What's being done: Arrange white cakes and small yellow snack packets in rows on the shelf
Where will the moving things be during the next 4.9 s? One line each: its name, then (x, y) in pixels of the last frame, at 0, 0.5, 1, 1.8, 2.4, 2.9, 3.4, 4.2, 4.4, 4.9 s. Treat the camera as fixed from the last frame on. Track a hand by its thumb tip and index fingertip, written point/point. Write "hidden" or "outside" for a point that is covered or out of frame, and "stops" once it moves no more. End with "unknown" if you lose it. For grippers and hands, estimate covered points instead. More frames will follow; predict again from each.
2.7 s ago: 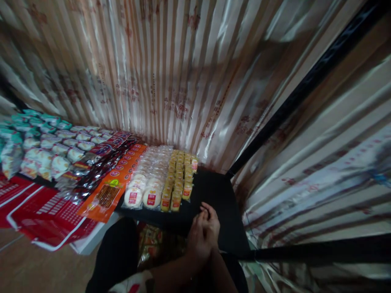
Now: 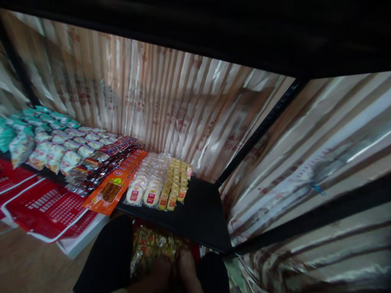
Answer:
small yellow snack packet: hidden (175, 246) (181, 234) (203, 198) (192, 179) (190, 176) stops
right hand: (179, 256)/(174, 258) (178, 245)/(176, 242) (192, 234)/(192, 226) (204, 201)/(203, 196) (195, 181)/(193, 177) (192, 179)/(191, 174) (189, 184)/(188, 178) (198, 196)/(196, 193) (192, 220)/(189, 215) (151, 259)/(145, 251)

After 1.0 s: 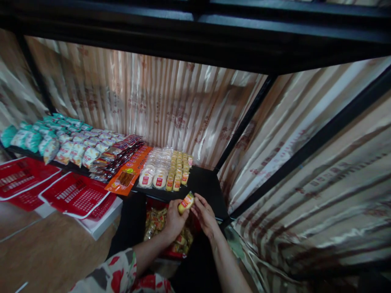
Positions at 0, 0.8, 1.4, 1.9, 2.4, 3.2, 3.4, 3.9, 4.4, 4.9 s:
small yellow snack packet: (186, 203) (203, 179) (194, 167) (192, 165) stops
left hand: (185, 210)/(184, 203) (202, 186)/(199, 180) unknown
right hand: (195, 199)/(195, 196) (204, 180)/(203, 178) (196, 168)/(194, 165) (194, 167)/(193, 163) (191, 172)/(190, 167) (199, 179)/(198, 177) (195, 196)/(193, 193) (163, 229)/(159, 224) (163, 223)/(161, 218) (190, 211)/(182, 212)

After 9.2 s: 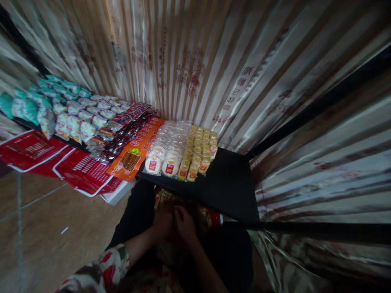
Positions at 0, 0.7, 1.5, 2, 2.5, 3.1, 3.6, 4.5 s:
small yellow snack packet: hidden hidden (211, 205) (226, 182) (229, 184) (228, 171) (218, 157) (215, 158)
left hand: (172, 217)/(176, 209) (172, 217)/(181, 211) (204, 206)/(210, 193) (217, 199)/(222, 185) (227, 185)/(232, 183) (235, 182)/(240, 172) (225, 175)/(220, 164) (221, 172)/(216, 165)
right hand: (177, 212)/(173, 208) (186, 212)/(181, 205) (215, 208)/(211, 199) (229, 184)/(227, 181) (231, 186)/(236, 183) (228, 178)/(226, 173) (218, 161)/(217, 158) (217, 160)/(216, 156)

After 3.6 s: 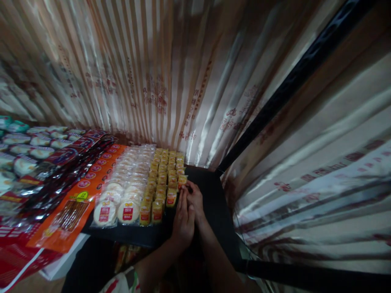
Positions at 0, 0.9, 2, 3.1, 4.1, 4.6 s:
small yellow snack packet: hidden hidden hidden hidden (173, 271) (178, 260)
left hand: (191, 206)/(186, 191) (187, 201)/(183, 190) (186, 266)/(187, 238) unknown
right hand: (184, 186)/(184, 181) (183, 184)/(183, 179) (187, 220)/(187, 210) (145, 268)/(143, 258) (183, 282)/(183, 254) (180, 277)/(178, 254)

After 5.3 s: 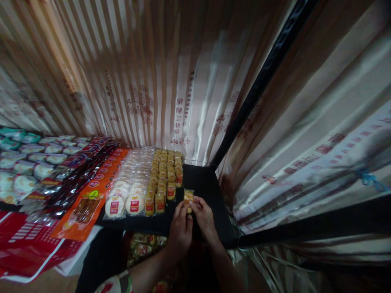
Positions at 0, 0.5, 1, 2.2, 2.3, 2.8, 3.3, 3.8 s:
small yellow snack packet: (189, 199) (183, 184) (181, 183) stops
left hand: (188, 215)/(190, 204) (187, 199)/(184, 190) (186, 198)/(184, 190) (184, 194)/(183, 188) (184, 194)/(183, 188) (184, 195)/(183, 189) (185, 195)/(184, 190) (187, 218)/(189, 210)
right hand: (190, 201)/(191, 198) (184, 186)/(185, 185) (182, 186)/(184, 180) (187, 172)/(181, 169) (187, 173)/(181, 169) (187, 169)/(182, 166) (191, 171)/(187, 167) (196, 197)/(189, 194)

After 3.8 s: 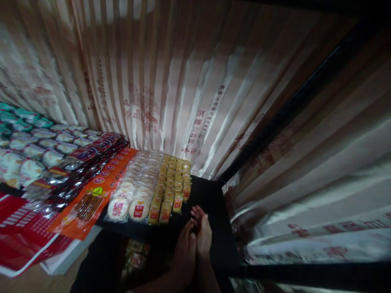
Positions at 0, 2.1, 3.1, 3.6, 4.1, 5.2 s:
small yellow snack packet: hidden hidden (192, 232) (191, 208) (186, 197) (184, 198)
left hand: (193, 234)/(193, 224) (130, 266)/(140, 254) (189, 253)/(188, 233) (193, 228)/(192, 214) (192, 216)/(189, 204) (185, 242)/(188, 229)

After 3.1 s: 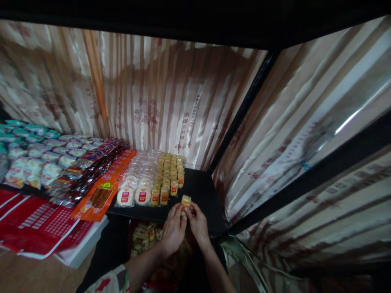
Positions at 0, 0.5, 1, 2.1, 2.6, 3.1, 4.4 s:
small yellow snack packet: (186, 204) (185, 190) (181, 184) stops
left hand: (183, 216)/(183, 206) (187, 203)/(186, 195) (186, 196)/(184, 189) (181, 213)/(184, 206) (155, 257)/(158, 254) (161, 254)/(166, 245) (174, 214)/(176, 206)
right hand: (186, 208)/(186, 204) (188, 193)/(187, 189) (182, 187)/(183, 182) (184, 198)/(184, 194) (166, 254)/(163, 248) (170, 257)/(163, 252) (180, 221)/(178, 214)

